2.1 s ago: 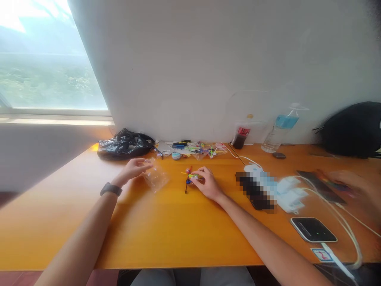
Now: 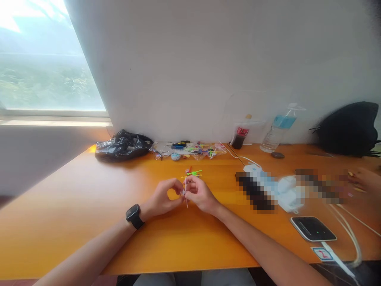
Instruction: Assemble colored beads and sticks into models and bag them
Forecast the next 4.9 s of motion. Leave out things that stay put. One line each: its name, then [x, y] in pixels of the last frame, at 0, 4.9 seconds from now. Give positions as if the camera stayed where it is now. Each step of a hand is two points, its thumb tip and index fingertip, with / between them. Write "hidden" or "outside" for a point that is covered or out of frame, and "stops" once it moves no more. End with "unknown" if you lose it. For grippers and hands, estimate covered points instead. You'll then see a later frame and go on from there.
white stick: [186, 193] [210, 213]
white bead: [183, 193] [157, 177]
right hand: [182, 193]/[185, 186] [230, 251]/[231, 241]

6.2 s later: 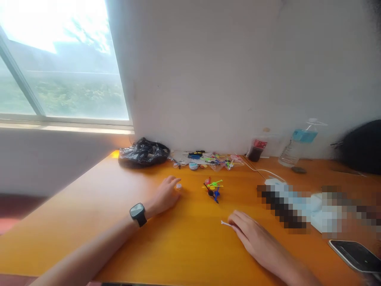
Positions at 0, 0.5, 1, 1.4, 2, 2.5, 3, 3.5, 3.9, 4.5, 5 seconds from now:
white stick: [229, 225] [182, 198] [192, 189] stops
white bead: [179, 186] [170, 190] [171, 186] stops
black stick: [211, 193] [211, 193] [210, 192] [202, 193] [187, 196] [185, 197] [187, 191] [184, 193] [191, 197] stops
black bead: [211, 193] [211, 193] [203, 194] [197, 194] [185, 195] [183, 196] [178, 194] [172, 193] stops
yellow stick: [213, 188] [213, 188] [213, 188] [213, 188] [213, 188] [213, 188] [213, 188] [213, 188] [205, 185] [193, 181] [188, 189]
yellow bead: [212, 188] [212, 188] [212, 188] [212, 188] [212, 188] [212, 188] [212, 188] [212, 188] [206, 189] [196, 191] [186, 192]
left hand: [180, 190]/[183, 181] [172, 190]/[174, 190] [173, 187]/[176, 188] [177, 188]/[179, 185] [185, 198]/[188, 196] [183, 199]/[187, 197] [179, 198]/[180, 198] [174, 196]/[172, 194] [173, 193]/[175, 187] [183, 195]/[186, 186] [184, 196]/[186, 195]
right hand: [232, 225]/[228, 227] [185, 202]/[185, 208] [203, 186]/[208, 186] [210, 191]/[211, 193] [185, 193]/[185, 193] [183, 197]/[185, 194] [186, 198]/[187, 199] [188, 198]/[185, 200] [203, 185]/[202, 189] [191, 185]/[195, 187] [184, 193]/[186, 190]

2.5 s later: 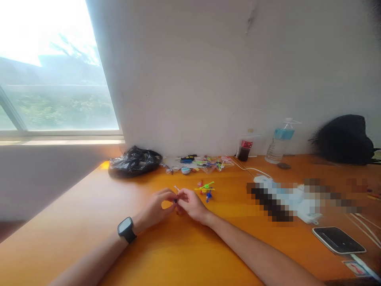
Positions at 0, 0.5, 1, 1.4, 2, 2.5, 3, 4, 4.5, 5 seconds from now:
black bead: [176, 201] [170, 200] [165, 199] [163, 196] stops
yellow stick: [204, 190] [204, 190] [204, 190] [197, 188] [184, 185] [180, 193] [176, 195] [182, 202] stops
yellow bead: [204, 191] [204, 191] [204, 191] [198, 192] [188, 194] [178, 197] [175, 199] [161, 206] hidden hidden
green stick: [206, 186] [206, 186] [206, 186] [206, 186] [206, 186] [206, 186] [206, 186] [206, 186] [205, 185] [199, 177]
green bead: [207, 187] [207, 187] [207, 187] [207, 187] [207, 187] [207, 187] [207, 187] [206, 186] [206, 186] [200, 179]
left hand: [175, 204]/[179, 202] [171, 203]/[172, 203] [166, 202]/[165, 200] [165, 199]/[168, 193] [174, 199]/[177, 190] [175, 201]/[177, 200] [173, 203]/[174, 204] [162, 210]/[163, 204] [167, 206]/[173, 190] [169, 198]/[172, 182]
right hand: [175, 201]/[177, 199] [179, 203]/[179, 203] [181, 203]/[178, 205] [195, 188]/[194, 192] [182, 189]/[186, 191] [175, 198]/[178, 194] [176, 198]/[176, 198] [189, 189]/[189, 189] [208, 189]/[205, 186] [201, 181]/[201, 181]

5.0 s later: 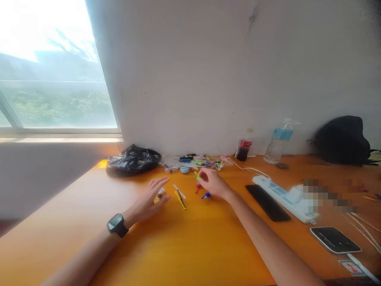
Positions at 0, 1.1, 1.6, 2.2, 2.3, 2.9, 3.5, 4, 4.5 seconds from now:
green stick: [198, 176] [178, 192] [176, 193] [176, 193] [176, 193] hidden hidden hidden hidden
green bead: [199, 178] [169, 193] [166, 192] stops
red stick: [198, 188] [198, 188] [198, 187] [193, 179] [191, 181] [176, 195] [176, 196] [177, 196] [177, 201]
red bead: [198, 187] [198, 187] [199, 186] [192, 178] [191, 180] [176, 193] [173, 193] [174, 195] [174, 198]
left hand: [167, 197]/[171, 180] [168, 193]/[170, 192] [168, 194]/[172, 191] [166, 191]/[169, 189] [166, 192]/[169, 188] [174, 197]/[177, 190] [172, 202]/[177, 203] stops
right hand: [200, 180]/[199, 180] [179, 192]/[180, 191] [203, 185]/[197, 185] [195, 178]/[193, 180] [193, 177]/[192, 180] [176, 191]/[176, 193] [172, 200]/[173, 193] [175, 198]/[173, 194] [174, 199]/[172, 196]

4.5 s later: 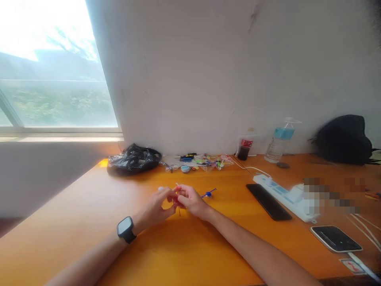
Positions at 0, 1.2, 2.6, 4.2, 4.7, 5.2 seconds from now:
red bead: [175, 197] [167, 193] hidden hidden hidden hidden
blue stick: [209, 193] [209, 193] [178, 200] hidden [178, 201] [175, 202]
blue bead: [208, 194] [208, 194] [176, 199] hidden [167, 202] [167, 201]
left hand: [174, 204]/[175, 201] [168, 196]/[171, 196] [175, 202]/[178, 200] [170, 208]/[174, 207] [167, 204]/[164, 204] [171, 203]/[178, 190]

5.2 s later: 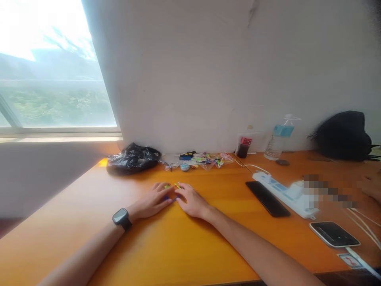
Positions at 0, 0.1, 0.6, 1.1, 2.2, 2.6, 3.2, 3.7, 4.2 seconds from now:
left hand: [171, 201]/[178, 188] [171, 201]/[177, 187] [173, 202]/[172, 193] [168, 199]/[171, 182] [160, 205]/[164, 189] [161, 205]/[163, 193] [163, 206]/[164, 190] [167, 204]/[171, 187] [167, 195]/[170, 196]
right hand: [178, 199]/[173, 194] [180, 198]/[173, 196] [179, 196]/[174, 199] [181, 196]/[179, 190] [171, 208]/[165, 197] [169, 209]/[165, 196] [169, 210]/[164, 197] [169, 211]/[163, 197] [171, 213]/[165, 205]

